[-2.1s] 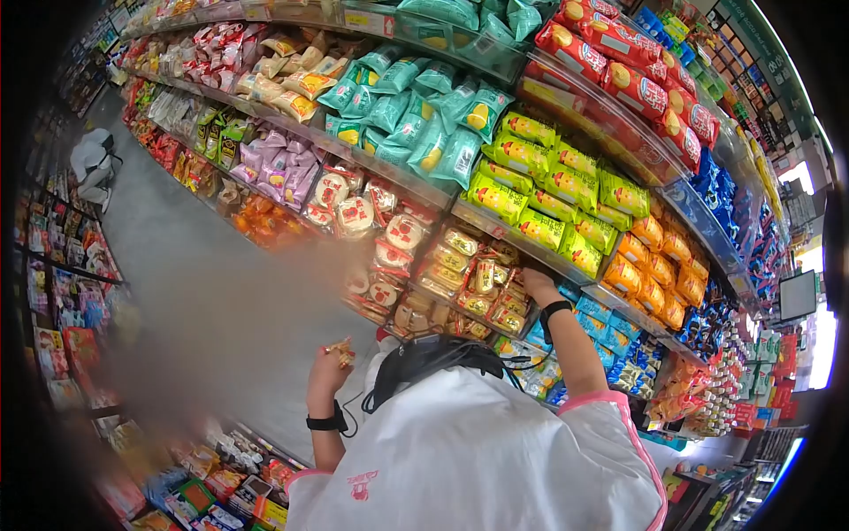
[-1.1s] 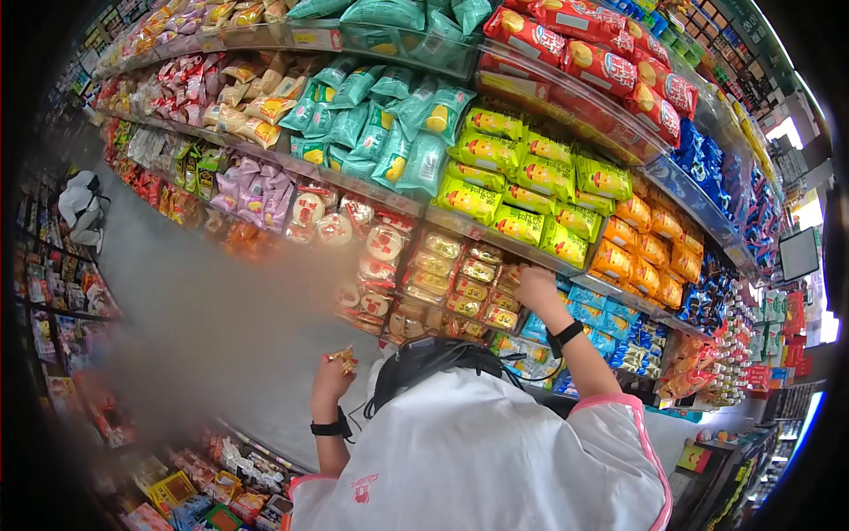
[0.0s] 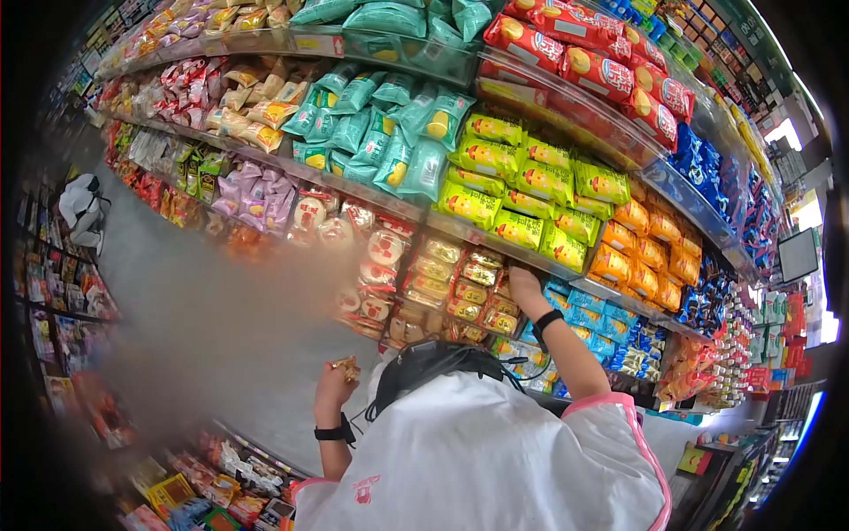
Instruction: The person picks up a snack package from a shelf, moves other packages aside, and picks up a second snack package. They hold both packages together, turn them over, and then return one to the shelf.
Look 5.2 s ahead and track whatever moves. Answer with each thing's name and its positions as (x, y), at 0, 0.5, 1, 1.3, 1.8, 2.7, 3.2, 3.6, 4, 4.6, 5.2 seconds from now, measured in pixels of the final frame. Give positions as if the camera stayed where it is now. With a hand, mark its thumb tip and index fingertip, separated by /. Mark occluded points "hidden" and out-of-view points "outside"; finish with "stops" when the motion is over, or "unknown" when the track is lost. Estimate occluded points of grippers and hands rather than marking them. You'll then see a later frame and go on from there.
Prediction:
left hand: (357, 385)/(351, 369) (355, 389)/(351, 372) (353, 385)/(351, 368) (353, 383)/(351, 363) (357, 394)/(351, 377) (347, 399)/(339, 385) (344, 392)/(338, 377) (348, 393)/(341, 377) (352, 396)/(344, 380) (355, 395)/(347, 379) (356, 394)/(349, 376)
right hand: (513, 281)/(510, 276) (503, 269)/(507, 262) (513, 278)/(505, 265) (518, 274)/(518, 265) (515, 260)/(515, 249) (520, 262)/(523, 254) (511, 281)/(513, 271) (512, 294)/(506, 280) (506, 294)/(506, 280) (516, 286)/(516, 271) (513, 287)/(508, 269)

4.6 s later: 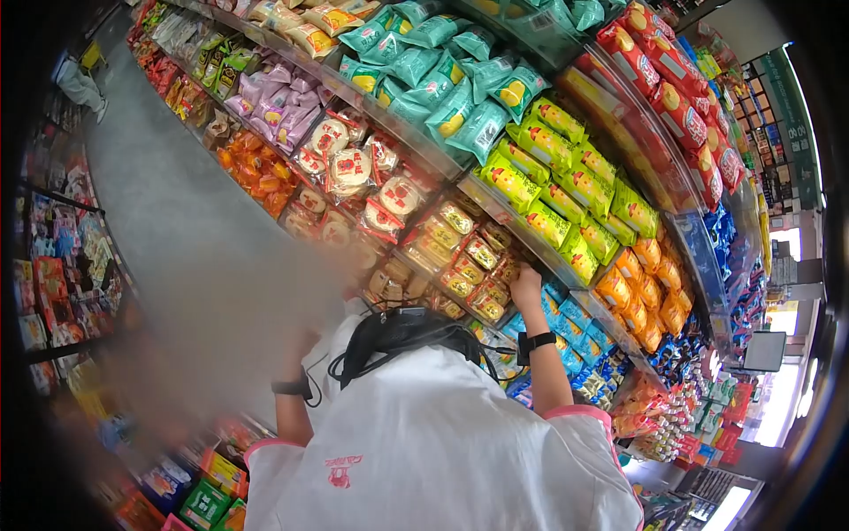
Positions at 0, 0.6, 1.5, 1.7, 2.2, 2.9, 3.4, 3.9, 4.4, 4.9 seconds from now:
gold and red snack packet: hidden hidden (311, 326) (310, 325) (312, 321) (317, 317) (314, 322) (324, 337) (410, 317) (482, 348)
left hand: (321, 342)/(316, 323) (323, 341)/(320, 320) (315, 342)/(314, 319) (317, 345)/(317, 322) (318, 341)/(320, 318) (322, 337)/(325, 320) (321, 342)/(326, 322) (331, 357)/(335, 338) (415, 345)/(407, 323) (485, 370)/(485, 345)
right hand: (514, 277)/(518, 262) (509, 277)/(510, 258) (500, 273)/(505, 267) (498, 275)/(508, 266) (500, 274)/(513, 263) (500, 279)/(501, 266) (488, 310)/(493, 298) (494, 315)/(496, 296) (495, 313)/(494, 289) (497, 363)/(508, 326)

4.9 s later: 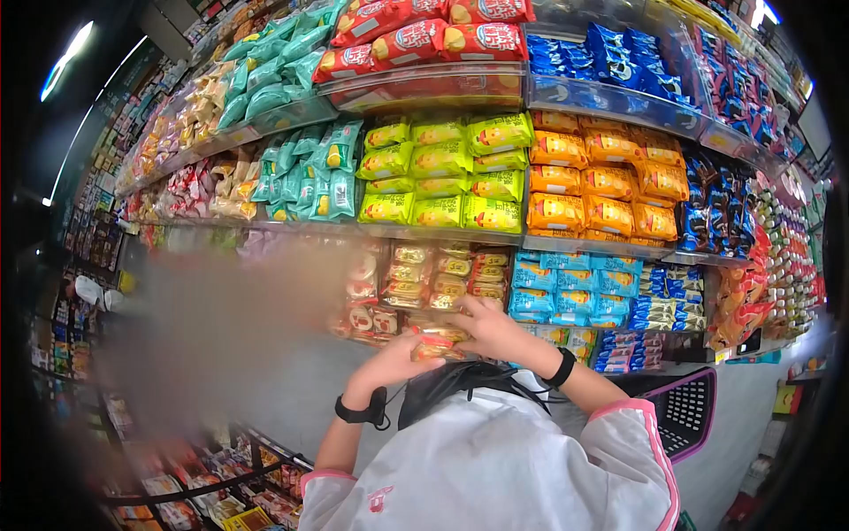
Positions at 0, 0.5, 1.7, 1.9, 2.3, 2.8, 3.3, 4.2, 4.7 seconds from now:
gold and red snack packet: (432, 345) (415, 345) (415, 330) (420, 307) (441, 279) hidden hidden hidden hidden
left hand: (441, 364)/(440, 342) (426, 356)/(422, 336) (422, 341)/(410, 331) (425, 317)/(412, 306) (446, 283)/(430, 273) (448, 274)/(446, 267) (446, 270)/(451, 255) (449, 253)/(448, 250) (449, 260)/(446, 237)
right hand: (459, 353)/(447, 316) (482, 305)/(474, 288) (477, 310)/(475, 280) (466, 308)/(467, 282) (440, 309)/(452, 282) (485, 269)/(487, 259) (486, 275)/(488, 258) (545, 334)/(549, 326) (581, 364)/(587, 356)

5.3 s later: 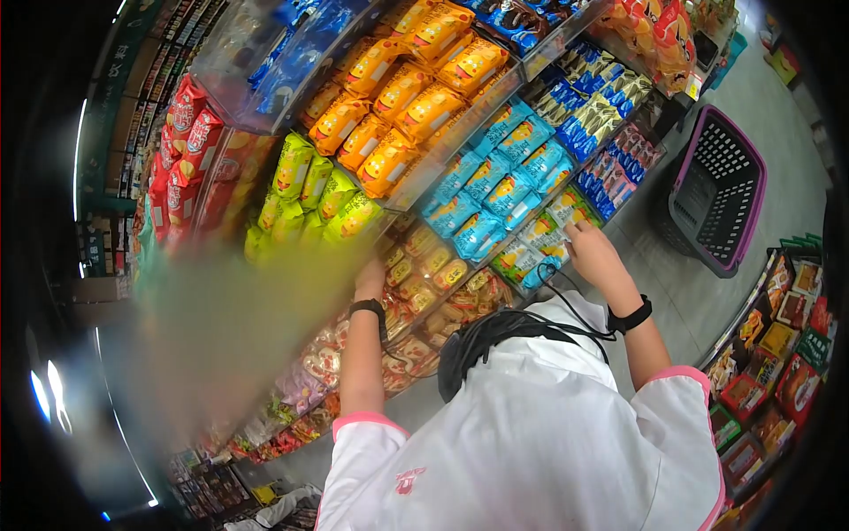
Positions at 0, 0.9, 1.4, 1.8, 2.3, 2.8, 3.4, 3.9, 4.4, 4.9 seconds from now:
left hand: (380, 261)/(375, 263) (413, 246)/(409, 237) (404, 240)/(401, 232) (398, 231)/(400, 219) (401, 246)/(398, 232) (382, 253)/(380, 249) (381, 256)/(379, 256) (379, 257)/(378, 256) (410, 233)/(399, 222) (403, 230)/(400, 221)
right hand: (573, 244)/(572, 237) (574, 251)/(573, 242) (571, 257)/(573, 248) (571, 260)/(572, 249) (569, 261)/(572, 249) (568, 259)/(569, 245) (565, 263)/(567, 251) (566, 264)/(568, 253) (566, 267)/(565, 256) (572, 272)/(573, 262)

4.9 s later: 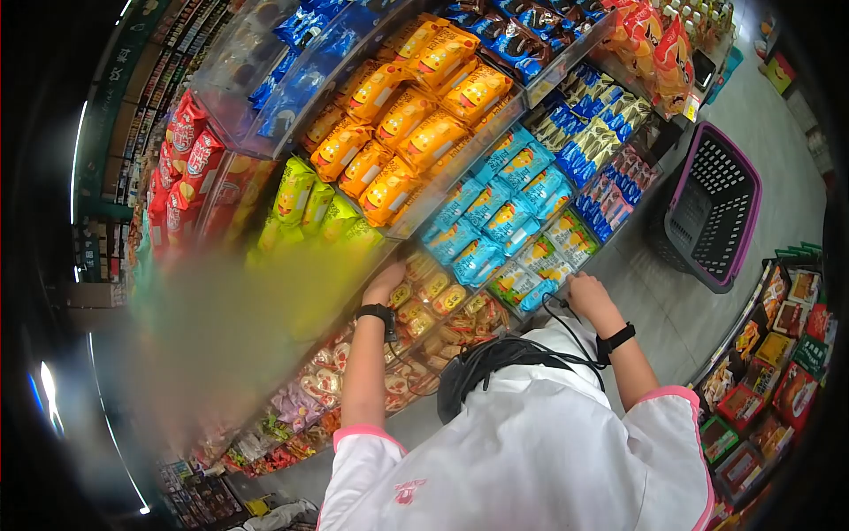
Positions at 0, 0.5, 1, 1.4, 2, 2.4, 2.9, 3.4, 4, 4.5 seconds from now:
yellow-gold wrapped cake packet: hidden hidden hidden hidden hidden (403, 276) (384, 398) (385, 287) hidden hidden
left hand: (403, 254)/(399, 245) (391, 272)/(388, 278) (382, 284)/(378, 284) (391, 355)/(381, 335) (433, 442)/(415, 444) (432, 453)/(413, 457) (397, 416)/(367, 409) (387, 435)/(378, 431) (405, 467)/(401, 464) (396, 464)/(392, 461)
right hand: (570, 296)/(571, 286) (568, 296)/(571, 285) (561, 289)/(562, 278) (487, 290)/(482, 279) (401, 273)/(386, 268) (407, 280)/(393, 273) (390, 391)/(375, 378) (392, 286)/(386, 274) (424, 206)/(417, 197) (395, 242)/(401, 233)

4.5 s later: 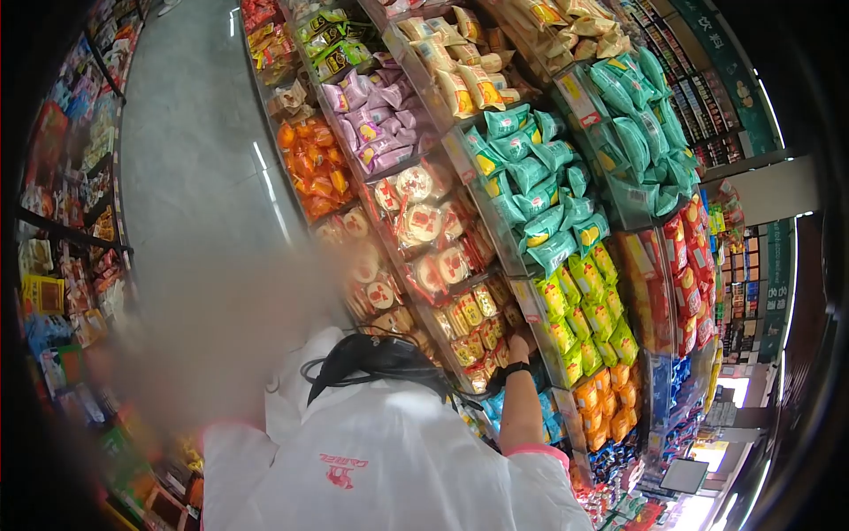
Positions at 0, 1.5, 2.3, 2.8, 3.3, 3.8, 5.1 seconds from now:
left hand: (295, 297)/(296, 288) (297, 299)/(298, 288) (302, 301)/(301, 288) (308, 297)/(309, 284) (307, 299)/(308, 284) (303, 303)/(302, 288) (452, 305)/(452, 293)
right hand: (516, 326)/(517, 329) (514, 350)/(525, 349) (501, 320)/(507, 317) (502, 320)/(509, 317) (501, 338)/(510, 333) (506, 339)/(509, 343) (493, 345)/(502, 329)

